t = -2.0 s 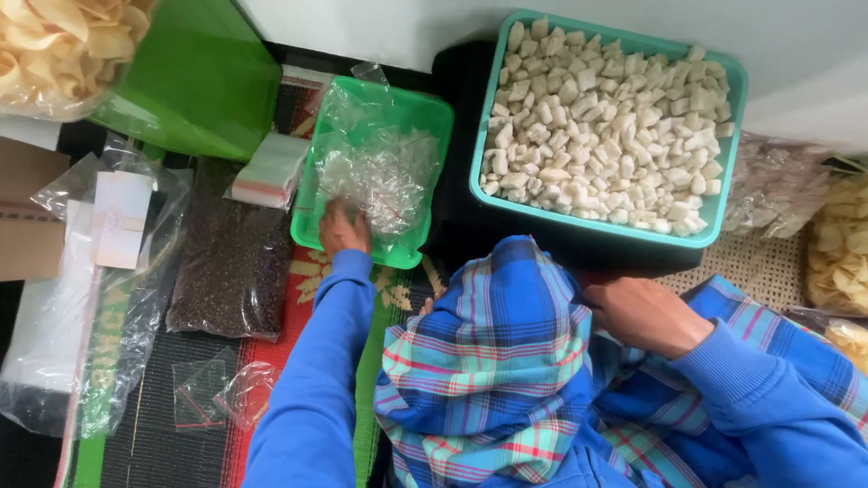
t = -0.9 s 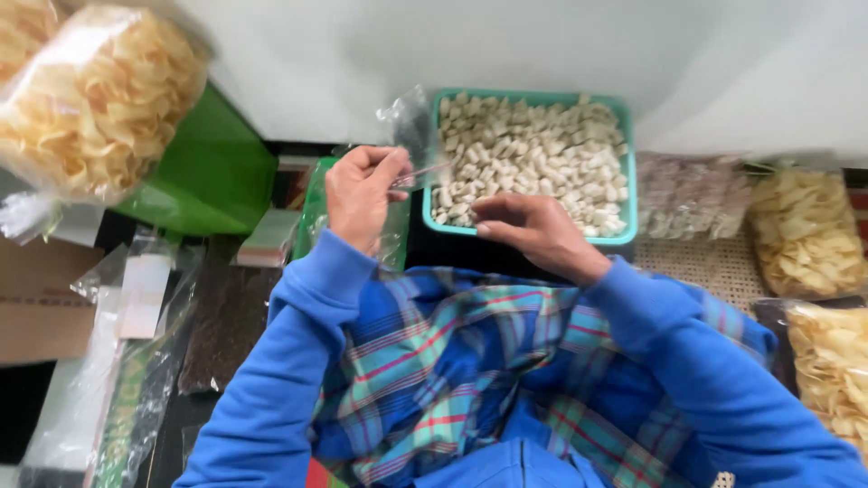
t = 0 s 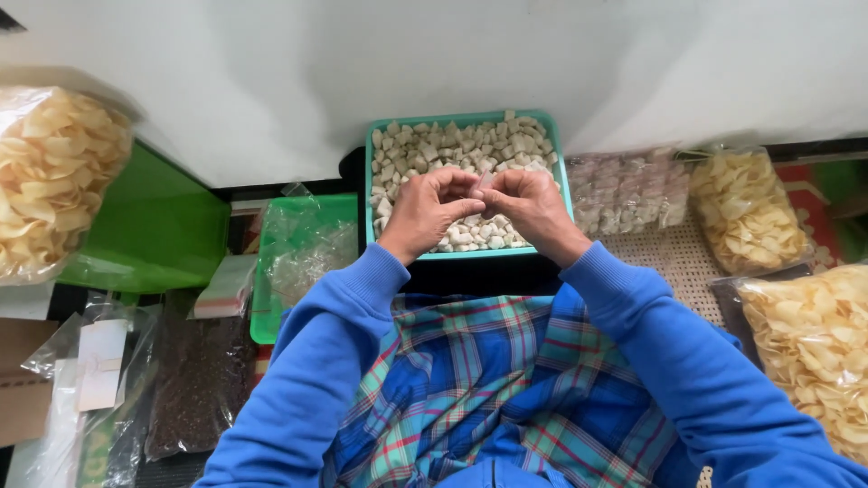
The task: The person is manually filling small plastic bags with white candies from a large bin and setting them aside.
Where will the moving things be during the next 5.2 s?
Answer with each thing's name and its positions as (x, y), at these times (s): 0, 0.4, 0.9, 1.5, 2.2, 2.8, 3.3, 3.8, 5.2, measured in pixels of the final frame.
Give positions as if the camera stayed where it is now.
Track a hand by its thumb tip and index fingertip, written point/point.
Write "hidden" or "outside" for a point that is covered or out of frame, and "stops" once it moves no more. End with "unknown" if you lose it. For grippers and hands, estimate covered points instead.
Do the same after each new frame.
small clear zip bag with red strip: (484, 187) (473, 194) (473, 190) (467, 194) (464, 208) (455, 192) (457, 201) (448, 196) (457, 201)
left hand: (485, 210)/(479, 181) (466, 203)/(475, 200) (469, 194)/(469, 203) (463, 195)/(463, 178) (448, 198)/(453, 201) (454, 194)/(445, 178) (446, 190)/(454, 191) (428, 184)/(445, 175) (448, 185)/(451, 186)
right hand: (472, 194)/(479, 197) (467, 188)/(472, 198) (487, 189)/(487, 183) (477, 202)/(474, 192) (473, 201)/(467, 189) (461, 209)/(461, 201) (457, 233)/(443, 219) unknown

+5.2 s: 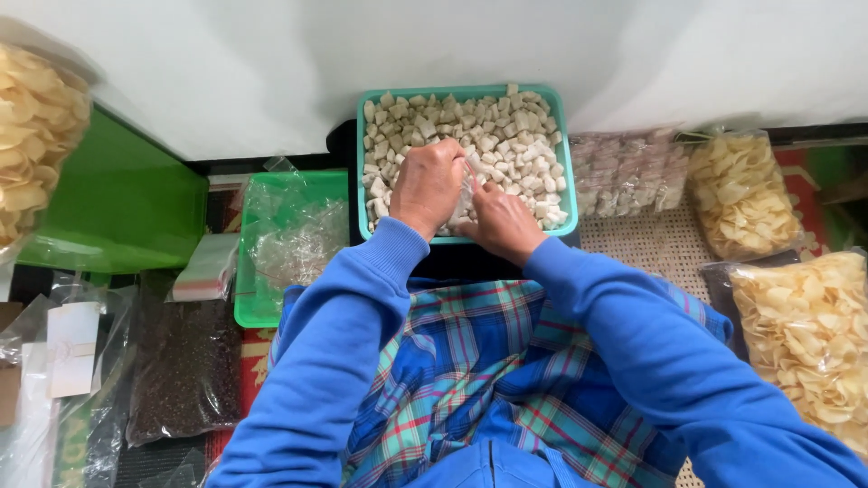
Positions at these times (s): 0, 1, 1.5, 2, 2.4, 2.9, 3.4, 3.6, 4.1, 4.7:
small clear zip bag with red strip: (468, 179) (463, 185) (465, 185) (465, 188) (470, 181) (466, 184) (462, 197) (429, 208) (434, 215) (427, 219)
white candy piece: hidden hidden hidden hidden hidden hidden hidden hidden (471, 373) (452, 358)
left hand: (459, 161)/(462, 162) (449, 161)/(460, 159) (452, 164)/(469, 163) (459, 165)/(469, 163) (459, 168)/(469, 165) (453, 166)/(465, 162) (437, 171)/(457, 166) (413, 182)/(427, 176) (424, 194)/(435, 191) (421, 227)/(423, 209)
right hand: (462, 229)/(472, 193) (487, 193)/(484, 186) (487, 168)/(480, 160) (479, 200)/(467, 173) (484, 189)/(472, 180) (488, 190)/(470, 177) (494, 213)/(481, 188) (479, 317)/(470, 310) (473, 381)/(480, 392) (450, 391)/(453, 389)

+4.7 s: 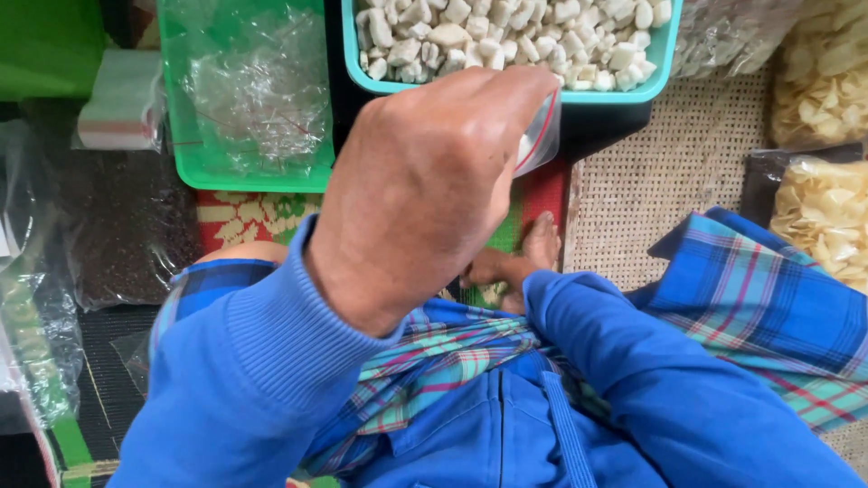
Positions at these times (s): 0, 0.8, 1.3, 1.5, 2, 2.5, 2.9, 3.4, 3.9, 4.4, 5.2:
small clear zip bag with red strip: (536, 131) (504, 117) (584, 138) (589, 131) (570, 137) (529, 98) (535, 91) (550, 92) (566, 106) (556, 106) (560, 89)
white candy piece: (460, 263) (435, 242) (636, 105) hidden hidden hidden hidden hidden hidden hidden hidden
white candy piece: hidden hidden hidden hidden hidden hidden (554, 85) outside hidden hidden hidden
left hand: (512, 144)/(535, 107) (476, 61)/(507, 59) (582, 81)/(597, 79) (585, 92)/(598, 83) (563, 90)/(581, 91) (520, 69)/(544, 53) (518, 54)/(549, 47) (528, 47)/(548, 38) (552, 58)/(562, 46) (552, 55)/(570, 43) (557, 45)/(579, 31)
right hand: (449, 292)/(451, 286) (431, 252)/(440, 246) (663, 130)/(660, 115) (641, 127)/(663, 138) (621, 165)/(620, 153) (653, 77)/(649, 51) (556, 110)/(563, 70) (649, 35)/outside (618, 97)/(610, 82) (598, 123)/(587, 100) (600, 119)/(577, 103)

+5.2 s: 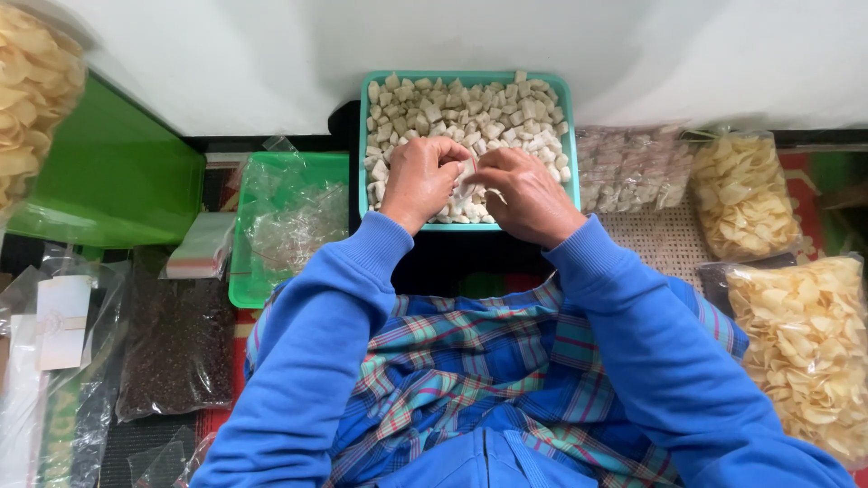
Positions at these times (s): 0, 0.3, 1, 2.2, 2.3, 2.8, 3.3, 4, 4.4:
small clear zip bag with red strip: (464, 184) (465, 186) (455, 178) (460, 182) (463, 183) (465, 182) (462, 188) (461, 185) (491, 206)
left hand: (458, 165)/(467, 159) (459, 167)/(468, 157) (449, 165)/(464, 161) (449, 167)/(464, 165) (451, 168)/(465, 166) (455, 171)/(466, 166) (455, 170)/(467, 169) (459, 166)/(466, 156) (464, 191)/(461, 170)
right hand: (488, 197)/(473, 190) (495, 195)/(474, 193) (526, 175)/(533, 150) (487, 167)/(479, 166) (482, 172)/(474, 167) (475, 170)/(476, 162) (465, 178)/(464, 178) (472, 183)/(471, 182) (496, 182)/(494, 169)

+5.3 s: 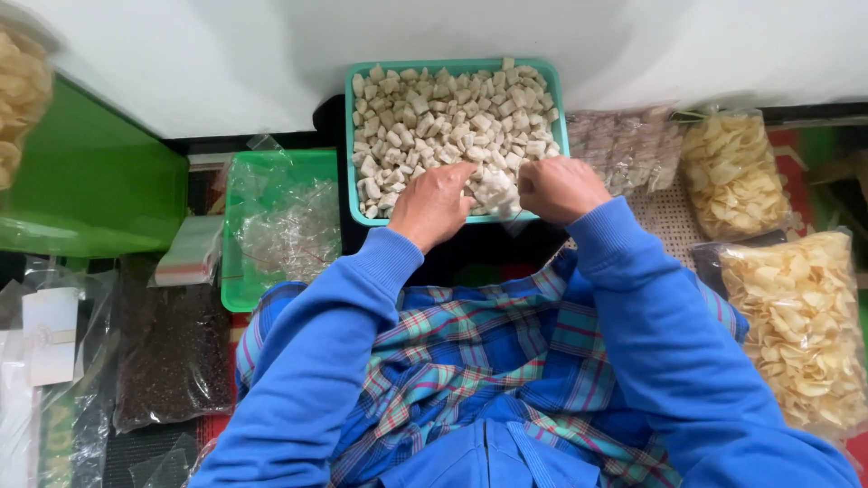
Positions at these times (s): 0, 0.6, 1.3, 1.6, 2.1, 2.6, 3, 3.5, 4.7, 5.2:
small clear zip bag with red strip: (495, 191) (488, 175) (481, 164) (477, 163) (482, 157) (481, 170) (485, 168) (483, 154) (484, 152) (485, 144)
white candy piece: hidden hidden hidden hidden (520, 126) (493, 152) hidden hidden hidden hidden
left hand: (468, 202)/(469, 182) (482, 177)/(480, 170) (474, 173)/(472, 152) (470, 171)/(467, 151) (471, 173)/(469, 152) (480, 176)/(477, 154) (486, 169)/(483, 148) (497, 183)/(483, 159) (497, 176)/(474, 156) (496, 172)/(479, 151)
right hand: (519, 200)/(529, 196) (514, 156)/(503, 149) (513, 180)/(511, 172) (481, 199)/(488, 193) (509, 132)/(522, 119) (492, 156)/(495, 144) (495, 155)/(491, 139) (499, 146)/(501, 133) stops

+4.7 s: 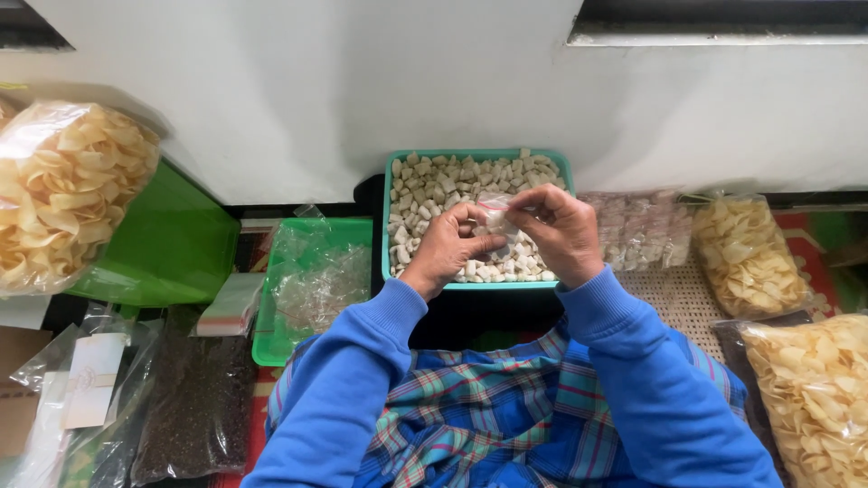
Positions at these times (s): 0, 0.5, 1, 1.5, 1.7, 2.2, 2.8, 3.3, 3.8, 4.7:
small clear zip bag with red strip: (496, 221) (497, 215) (497, 217) (499, 218) (500, 218) (508, 209) (494, 236) (486, 234) (700, 211) (626, 294)
left hand: (507, 240)/(488, 224) (506, 237)/(493, 220) (499, 236)/(493, 228) (501, 237)/(491, 219) (503, 236)/(490, 218) (495, 226)/(485, 212) (497, 219)/(495, 218) (480, 212)/(482, 215) (413, 267)/(414, 227) (289, 387)/(259, 344)
right hand: (509, 218)/(512, 207) (505, 218)/(511, 205) (505, 214)/(508, 201) (506, 218)/(508, 203) (511, 212)/(509, 201) (526, 191)/(529, 168) (498, 225)/(499, 219) (511, 220)/(516, 207) (742, 202)/(734, 199) (644, 292)/(640, 289)

